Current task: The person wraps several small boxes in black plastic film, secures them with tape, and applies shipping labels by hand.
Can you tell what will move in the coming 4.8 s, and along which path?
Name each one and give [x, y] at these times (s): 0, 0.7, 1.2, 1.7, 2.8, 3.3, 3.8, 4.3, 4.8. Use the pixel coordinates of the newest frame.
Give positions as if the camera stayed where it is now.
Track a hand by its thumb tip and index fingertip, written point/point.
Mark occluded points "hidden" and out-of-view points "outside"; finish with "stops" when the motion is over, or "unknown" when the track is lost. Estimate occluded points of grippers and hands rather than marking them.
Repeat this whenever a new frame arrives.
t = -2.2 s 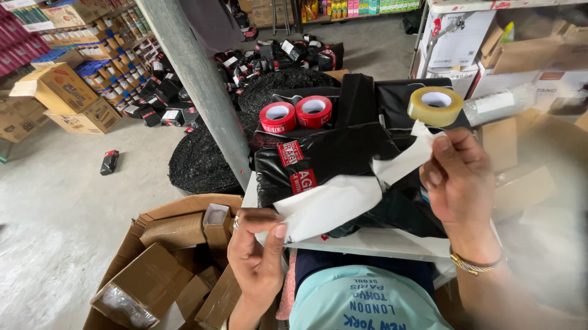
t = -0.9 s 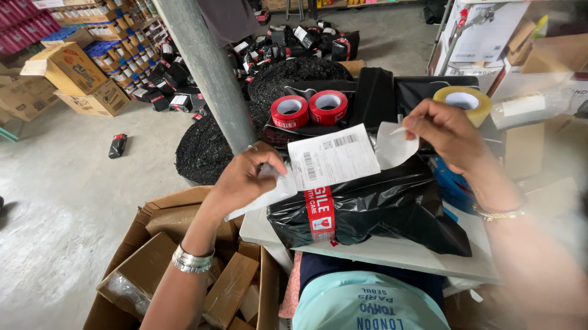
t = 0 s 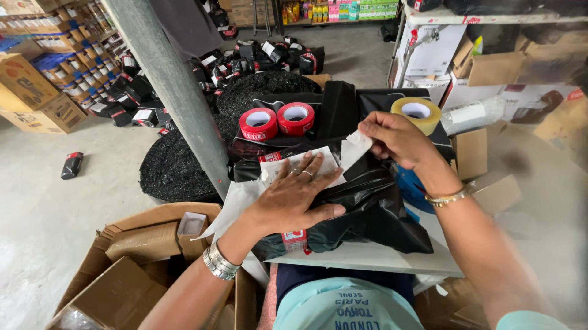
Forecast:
printed barcode shipping label: [303, 168] [300, 170] [326, 165] stops
white label backing strip: [355, 148] [316, 47] hidden hidden hidden hidden hidden hidden hidden
white label backing piece: [234, 204] [234, 204] [233, 158] [237, 177] outside hidden hidden hidden hidden
left hand: [340, 211]/[335, 169] [341, 244]/[338, 170] [346, 228]/[331, 180] [333, 235]/[326, 184] [281, 195]/[286, 166] unknown
right hand: [363, 125]/[366, 134] [316, 55]/[320, 58] [271, 219]/[246, 189] [258, 188]/[262, 182] outside outside outside outside outside

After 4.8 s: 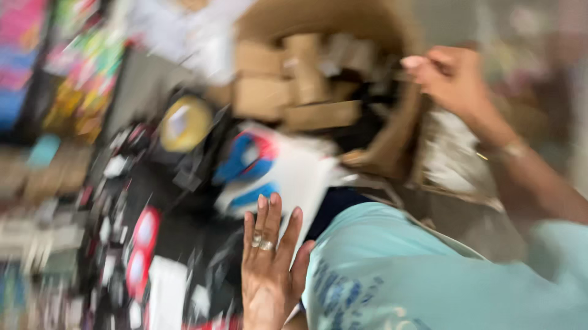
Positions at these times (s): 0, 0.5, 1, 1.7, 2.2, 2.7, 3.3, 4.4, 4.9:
black parcel with red fragile tape: [198, 284] [198, 284] outside outside hidden hidden hidden hidden hidden
printed barcode shipping label: [167, 293] [167, 293] outside outside hidden hidden hidden hidden hidden
small open-topped cardboard box: outside outside outside outside outside outside outside [152, 256] [168, 245]
white paper label slip: hidden hidden hidden hidden hidden hidden hidden [208, 237] [220, 229]
left hand: [308, 238]/[291, 202] outside/[158, 318] outside outside outside outside outside [165, 254]/[153, 239] [164, 250]/[153, 240]
right hand: [412, 63]/[417, 71] outside/[131, 328] [163, 282]/[154, 266] outside outside outside outside [223, 220]/[208, 209] [219, 225]/[214, 219]

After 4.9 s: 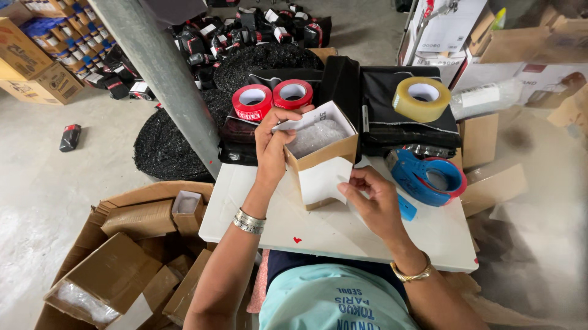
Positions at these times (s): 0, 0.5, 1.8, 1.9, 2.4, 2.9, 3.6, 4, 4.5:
small open-topped cardboard box: [322, 154] [308, 158] [307, 158] [316, 152] stops
white paper label slip: [325, 181] [322, 213] [368, 247] stops
left hand: [289, 137]/[298, 121] [286, 137]/[295, 122] [262, 125]/[279, 110] [248, 119]/[263, 108] [259, 151]/[263, 136] [267, 175]/[266, 156] [276, 191]/[277, 181] stops
right hand: [341, 186]/[342, 175] [333, 226]/[338, 228] [393, 155]/[392, 145] [391, 149]/[393, 136] [404, 140]/[401, 127] [419, 138]/[415, 132] [419, 129]/[417, 122] [420, 125]/[420, 123] [416, 133]/[415, 124]

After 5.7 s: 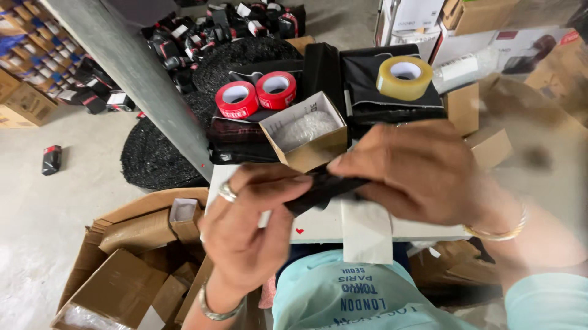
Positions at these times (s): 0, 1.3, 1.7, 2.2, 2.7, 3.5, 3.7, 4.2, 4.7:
black plastic mailer bag: [323, 188] [336, 197] [328, 166] [337, 160] [329, 159] [296, 159] [329, 158] [321, 155] [289, 163]
left hand: [291, 193]/[299, 172] [276, 155]/[272, 156] [253, 107]/[255, 117] [247, 118]/[253, 113] [245, 124]/[255, 114] [272, 153]/[262, 136] [274, 150]/[270, 135] [267, 148]/[279, 141] [259, 165]/[256, 164]
right hand: [357, 186]/[345, 164] [361, 114]/[353, 106] [328, 82]/[329, 87] [355, 81]/[332, 88] [334, 99]/[323, 99] [348, 130]/[333, 124] [346, 129]/[338, 119] [345, 155]/[345, 150] [330, 151]/[326, 148]

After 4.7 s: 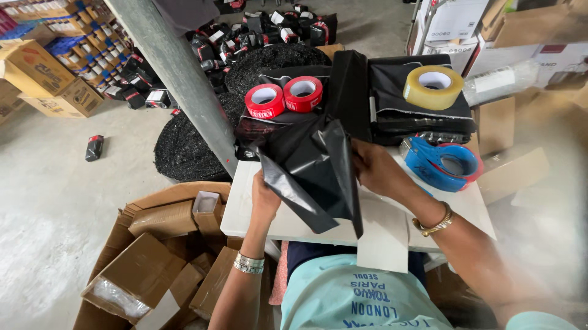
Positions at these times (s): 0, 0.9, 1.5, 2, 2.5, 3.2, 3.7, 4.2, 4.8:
black plastic mailer bag: [312, 172] [313, 146] [317, 126] [312, 158] [313, 168] [318, 164] [314, 173] [318, 170] [319, 169]
left hand: [283, 173]/[280, 171] [280, 176]/[287, 177] [280, 179]/[286, 180] [286, 198]/[285, 186] [298, 195]/[281, 141] [313, 206]/[285, 166] [315, 196]/[263, 136] [324, 202]/[266, 153] [329, 217]/[276, 175]
right hand: [353, 163]/[349, 160] [349, 88]/[353, 96] [346, 163]/[341, 156] [357, 188]/[362, 181] [346, 193]/[337, 123] [332, 209]/[336, 149] [324, 178]/[332, 121] [327, 198]/[334, 136] [328, 194]/[330, 139]

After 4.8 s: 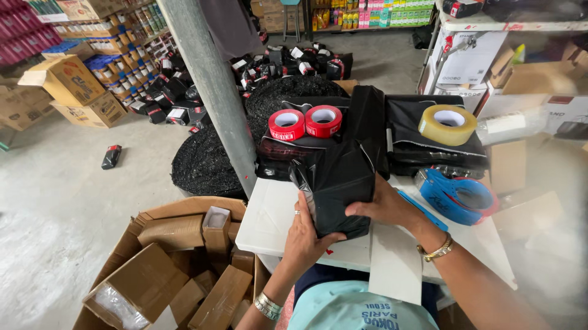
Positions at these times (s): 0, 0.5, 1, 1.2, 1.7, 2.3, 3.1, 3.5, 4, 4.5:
black plastic mailer bag: [338, 191] [334, 168] [339, 193] [337, 206] [330, 209] [332, 206] [336, 208] [335, 206] [332, 204] [339, 202]
left hand: [344, 238]/[297, 193] [329, 217]/[298, 181] [311, 232]/[301, 200] [307, 268]/[299, 226] [304, 274]/[288, 241] [296, 277]/[292, 257] [292, 265]/[314, 244] [301, 268]/[321, 253] [298, 248]/[298, 245] [309, 230]/[301, 253]
right hand: [347, 213]/[351, 164] [349, 221]/[354, 182] [373, 225]/[367, 196] [395, 247]/[377, 218] [377, 257]/[370, 245] [317, 285]/[319, 280] [426, 246]/[412, 220] [405, 254]/[368, 248] [379, 244]/[382, 235] [373, 211]/[384, 226]

